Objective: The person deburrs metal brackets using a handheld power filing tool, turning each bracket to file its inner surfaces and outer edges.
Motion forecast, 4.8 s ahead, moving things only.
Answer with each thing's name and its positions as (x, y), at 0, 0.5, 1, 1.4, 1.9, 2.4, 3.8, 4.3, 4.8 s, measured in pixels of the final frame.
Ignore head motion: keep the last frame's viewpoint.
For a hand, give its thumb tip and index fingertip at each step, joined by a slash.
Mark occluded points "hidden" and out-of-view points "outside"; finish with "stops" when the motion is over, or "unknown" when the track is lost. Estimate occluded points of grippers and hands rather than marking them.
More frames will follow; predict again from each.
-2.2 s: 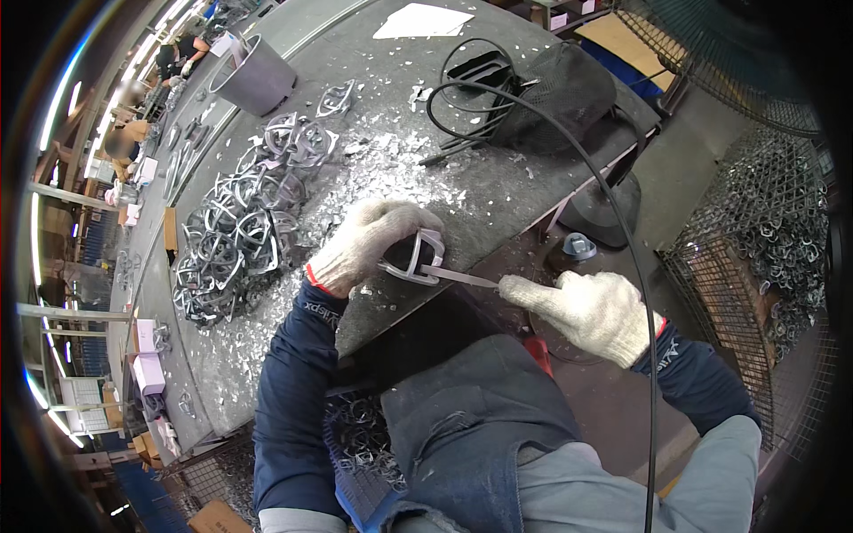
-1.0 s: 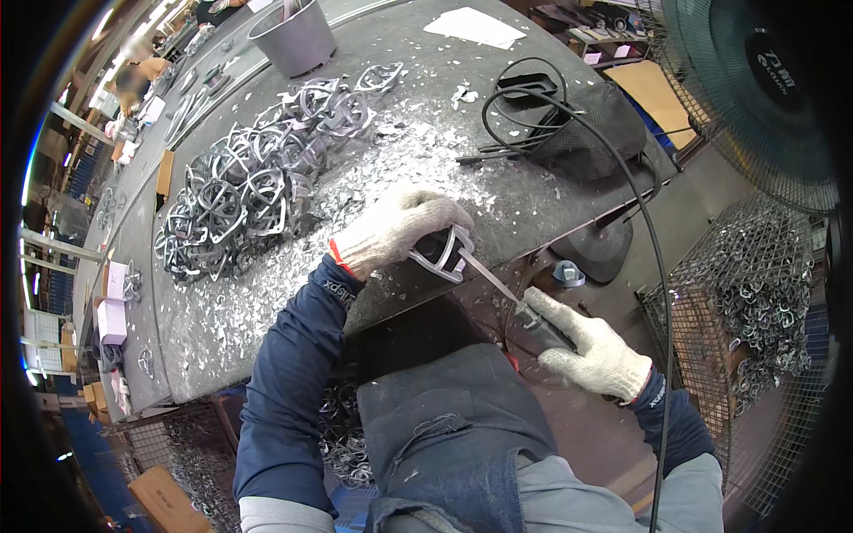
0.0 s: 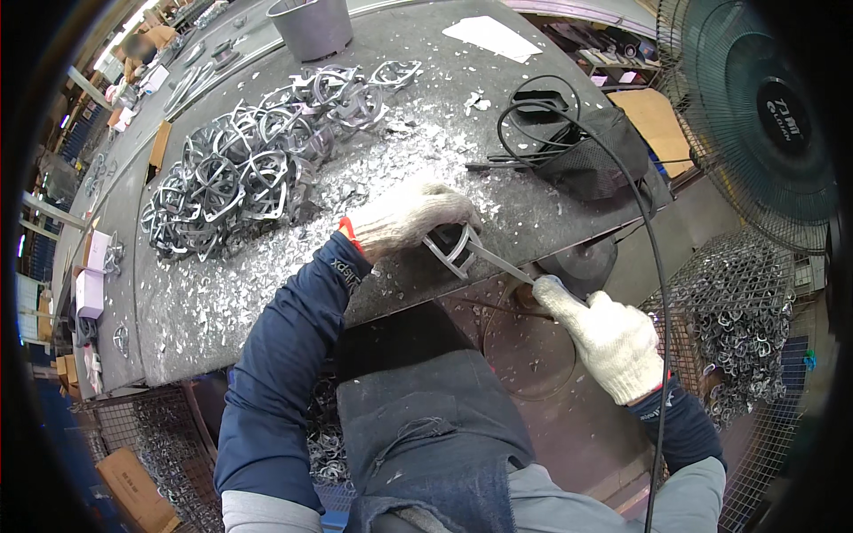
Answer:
handheld power filing tool: (549, 290) (547, 297) (538, 345) (540, 337) (534, 333) (527, 333) (520, 361) (526, 312) (526, 314)
cast metal bracket: (453, 249) (451, 255) (450, 262) (449, 265) (445, 269) (440, 270) (440, 265) (434, 259) (433, 258)
left hand: (460, 219)/(474, 227) (464, 215)/(474, 231) (464, 222)/(471, 240) (463, 231)/(465, 239) (451, 244)/(463, 242) (427, 267)/(442, 241) (430, 293)/(441, 235) (407, 281)/(436, 220) (410, 289)/(427, 224)
right hand: (578, 321)/(544, 287) (585, 321)/(538, 283) (540, 364)/(525, 293) (538, 362)/(525, 294) (531, 359)/(514, 298) (530, 360)/(509, 304) (524, 392)/(502, 328) (538, 341)/(512, 283) (540, 340)/(512, 279)

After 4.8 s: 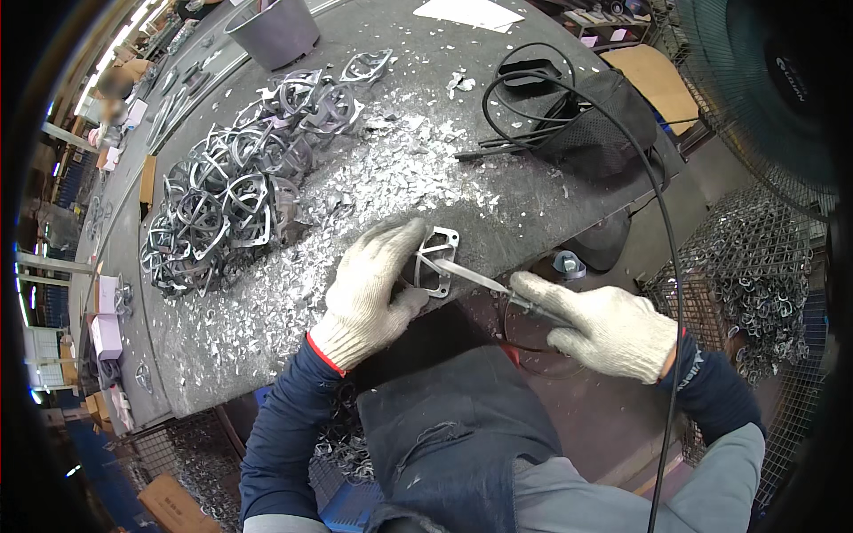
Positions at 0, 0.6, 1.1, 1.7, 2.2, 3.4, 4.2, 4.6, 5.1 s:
handheld power filing tool: (540, 310) (553, 343) (546, 342) (547, 307) (539, 336) (539, 335) (561, 264) (559, 282) (546, 351)
cast metal bracket: (433, 260) (441, 260) (439, 258) (436, 257) (441, 259) (444, 261) (457, 254) stops
left hand: (414, 295)/(422, 225) (425, 298)/(448, 235) (423, 294)/(444, 232) (415, 291)/(426, 225) (415, 289)/(430, 221) (443, 285)/(440, 232) (449, 284)/(463, 237) (444, 289)/(468, 238) (432, 292)/(460, 237)
right hand: (557, 337)/(522, 274) (550, 380)/(525, 307) (548, 373)/(525, 299) (564, 328)/(526, 283) (541, 357)/(516, 288) (551, 367)/(522, 312) (578, 289)/(532, 252) (585, 300)/(542, 268) (553, 381)/(526, 318)

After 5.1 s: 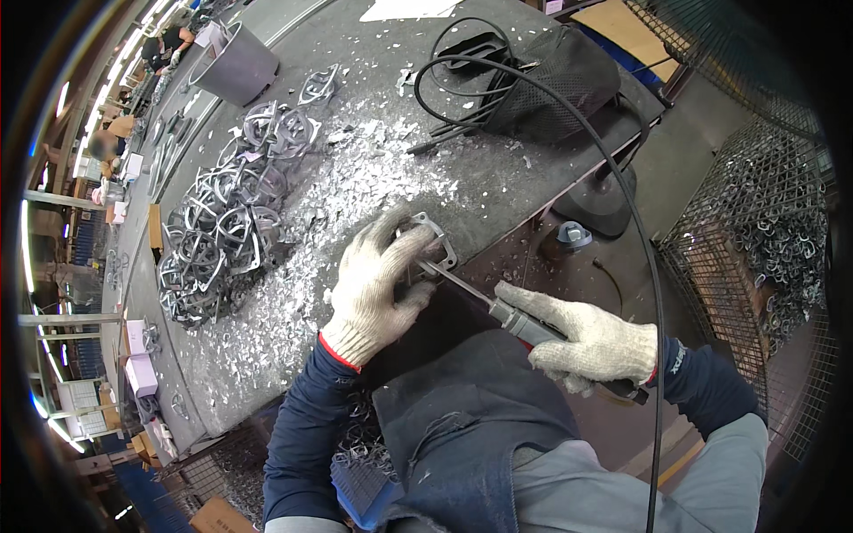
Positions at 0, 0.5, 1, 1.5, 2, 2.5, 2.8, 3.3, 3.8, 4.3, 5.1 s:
handheld power filing tool: (533, 332) (524, 309) (528, 340) (540, 286) (527, 248) (538, 247) (548, 259) (545, 256) (545, 293) (542, 331) (540, 335)
left hand: (413, 288)/(426, 231) (419, 284)/(419, 225) (419, 289)/(407, 223) (420, 284)/(407, 217) (420, 283)/(413, 213) (421, 284)/(420, 216) (421, 281)/(420, 212) (419, 281)/(422, 216) (418, 286)/(419, 216) (425, 292)/(422, 226) (416, 284)/(411, 217)
right hand: (542, 363)/(512, 300) (548, 340)/(512, 291) (532, 373)/(503, 300) (555, 319)/(513, 247) (550, 288)/(493, 255) (575, 252)/(507, 243) (562, 274)/(507, 239) (579, 276)/(521, 239) (563, 314)/(522, 259) (552, 366)/(516, 293) (540, 358)/(515, 298)

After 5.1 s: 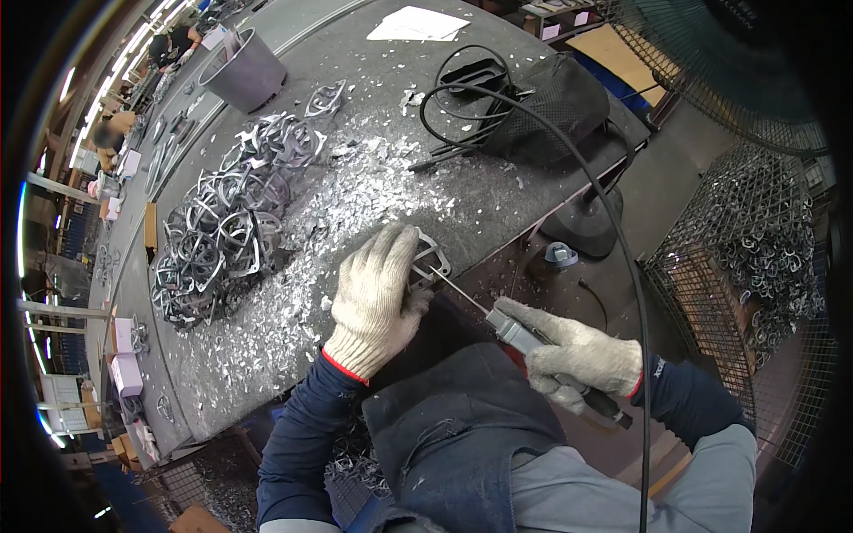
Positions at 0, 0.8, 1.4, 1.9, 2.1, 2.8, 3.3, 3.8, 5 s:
handheld power filing tool: (529, 344) (517, 335) (462, 326) (460, 339) (457, 348) (467, 337) (469, 349) (457, 345) (430, 341)
cast metal bracket: (425, 261) (418, 257) (389, 288) (386, 295) (379, 294) (382, 291) (387, 292) (380, 295) (356, 266)
left hand: (411, 295)/(410, 230) (413, 286)/(407, 230) (351, 253)/(367, 251) (351, 264)/(370, 260) (367, 277)/(372, 265) (320, 255)/(362, 253) (335, 260)/(364, 266) (341, 261)/(363, 265) (303, 275)/(335, 258)
right hand: (529, 364)/(505, 310) (522, 359)/(504, 292) (485, 357)/(450, 304) (470, 367)/(448, 296) (464, 380)/(444, 302) (477, 363)/(450, 294) (481, 389)/(441, 315) (470, 373)/(444, 303) (452, 371)/(419, 321)

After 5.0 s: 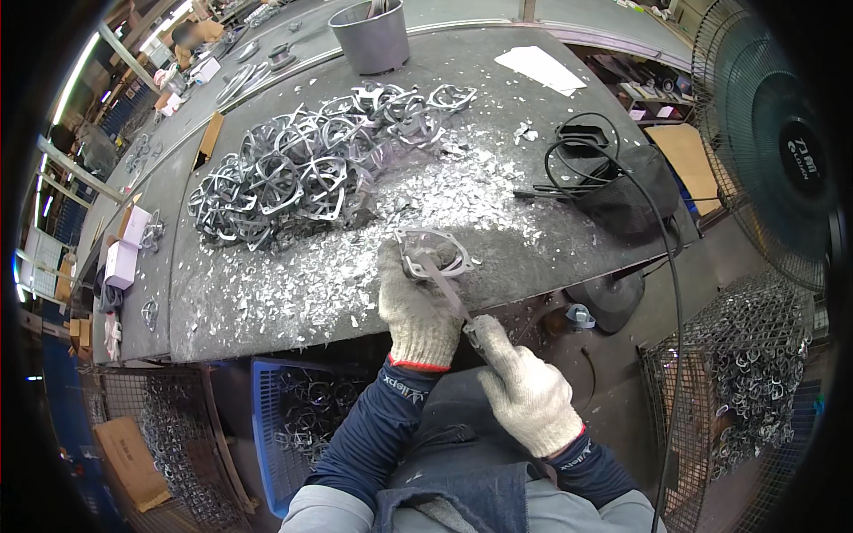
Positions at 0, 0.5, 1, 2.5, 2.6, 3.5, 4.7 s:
handheld power filing tool: (481, 345) (470, 346) (483, 339) (514, 376) (509, 380) (522, 364) (513, 389)
cast metal bracket: (435, 255) (434, 256) (427, 259) (402, 304) (410, 310) (421, 367) hidden
left hand: (380, 242)/(417, 239) (375, 252)/(412, 242) (380, 251)/(413, 240) (468, 323)/(452, 322) (399, 278)/(401, 299) (418, 302)/(430, 336) (312, 366)/(314, 361)
right hand: (487, 379)/(481, 324) (476, 372)/(471, 322) (484, 368)/(480, 319) (511, 405)/(500, 338) (510, 410)/(494, 345) (528, 399)/(497, 330) (507, 419)/(501, 353)

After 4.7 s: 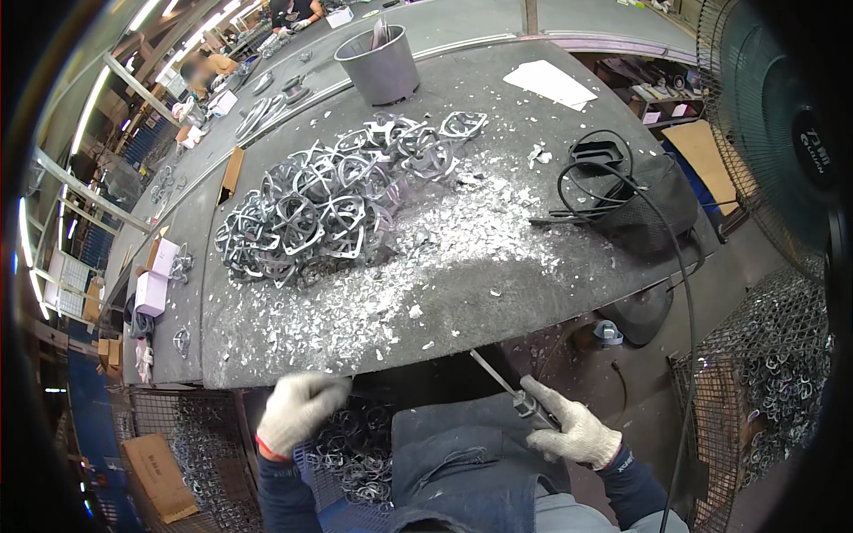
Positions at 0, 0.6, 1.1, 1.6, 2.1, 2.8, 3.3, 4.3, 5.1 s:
handheld power filing tool: (536, 414) (580, 395) (569, 391) (553, 389) (555, 405) (583, 385) (599, 378) (595, 348) (559, 397)
cast metal bracket: hidden (463, 183) (504, 301) (500, 304) (500, 306) (498, 306) (501, 306) stops
left hand: (341, 395)/(343, 389) (458, 161)/(466, 172) (474, 322)/(502, 269) (483, 336)/(495, 280) (482, 340)/(486, 282) (481, 344)/(491, 288) (489, 337)/(491, 278) (491, 339)/(497, 284) (487, 343)/(498, 286)
right hand: (529, 443)/(524, 379) (567, 418)/(589, 363) (572, 414)/(569, 361) (558, 416)/(550, 362) (553, 428)/(548, 364) (583, 405)/(576, 353) (601, 405)/(591, 343) (605, 365)/(572, 330) (556, 419)/(546, 362)

